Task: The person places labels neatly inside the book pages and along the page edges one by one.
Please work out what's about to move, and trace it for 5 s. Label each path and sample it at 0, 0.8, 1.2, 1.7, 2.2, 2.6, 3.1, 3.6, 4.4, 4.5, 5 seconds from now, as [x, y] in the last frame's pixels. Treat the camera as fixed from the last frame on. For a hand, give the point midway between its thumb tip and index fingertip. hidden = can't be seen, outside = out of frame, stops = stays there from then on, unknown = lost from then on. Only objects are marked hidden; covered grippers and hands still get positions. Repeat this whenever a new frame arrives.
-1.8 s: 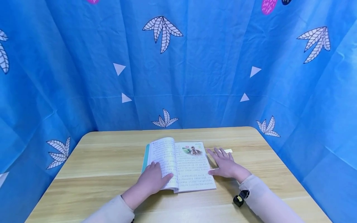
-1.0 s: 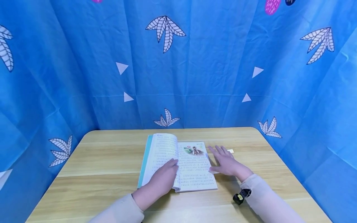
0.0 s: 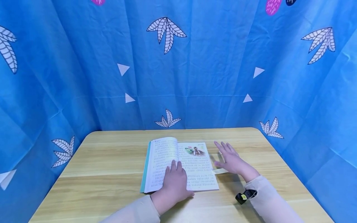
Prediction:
pale yellow sticky label: [220, 171] [220, 171] [220, 171] [219, 173] [216, 174] [214, 162] [182, 139] [174, 140] [156, 148] stops
left hand: [186, 183] [185, 185] [185, 187] [185, 184] [181, 182] [180, 183] [176, 181] [172, 177] [167, 177] stops
right hand: [213, 152] [215, 152] [216, 151] [218, 149] [219, 148] [220, 148] [219, 149] [217, 150] [204, 148] [201, 148] [189, 148]

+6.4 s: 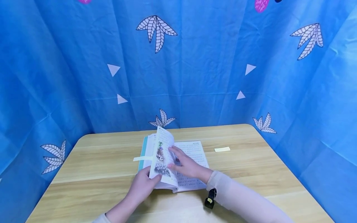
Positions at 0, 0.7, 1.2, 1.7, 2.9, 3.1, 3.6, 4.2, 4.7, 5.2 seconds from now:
pale yellow sticky label: [143, 159] [139, 164] [141, 168] [136, 173] hidden hidden hidden [134, 180] stops
left hand: [159, 173] [146, 173] [134, 175] [138, 170] [150, 175] [151, 175] [154, 176] [156, 175] [158, 175] unknown

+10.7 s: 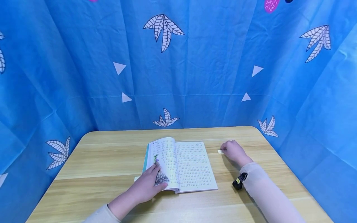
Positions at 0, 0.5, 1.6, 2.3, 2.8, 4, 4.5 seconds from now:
pale yellow sticky label: [221, 152] [220, 151] [222, 150] [221, 152] [221, 150] [219, 149] [213, 148]
right hand: [220, 151] [220, 151] [221, 151] [220, 151] [221, 150] [216, 149] [210, 149]

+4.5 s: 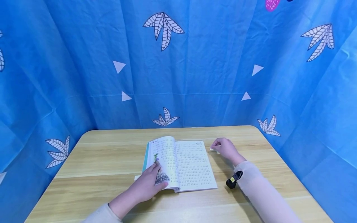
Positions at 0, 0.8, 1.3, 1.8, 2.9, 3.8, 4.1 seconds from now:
pale yellow sticky label: [213, 149] [208, 150] stops
right hand: [210, 148] [206, 150] [205, 151] [204, 151] [203, 152] [203, 146] [204, 142]

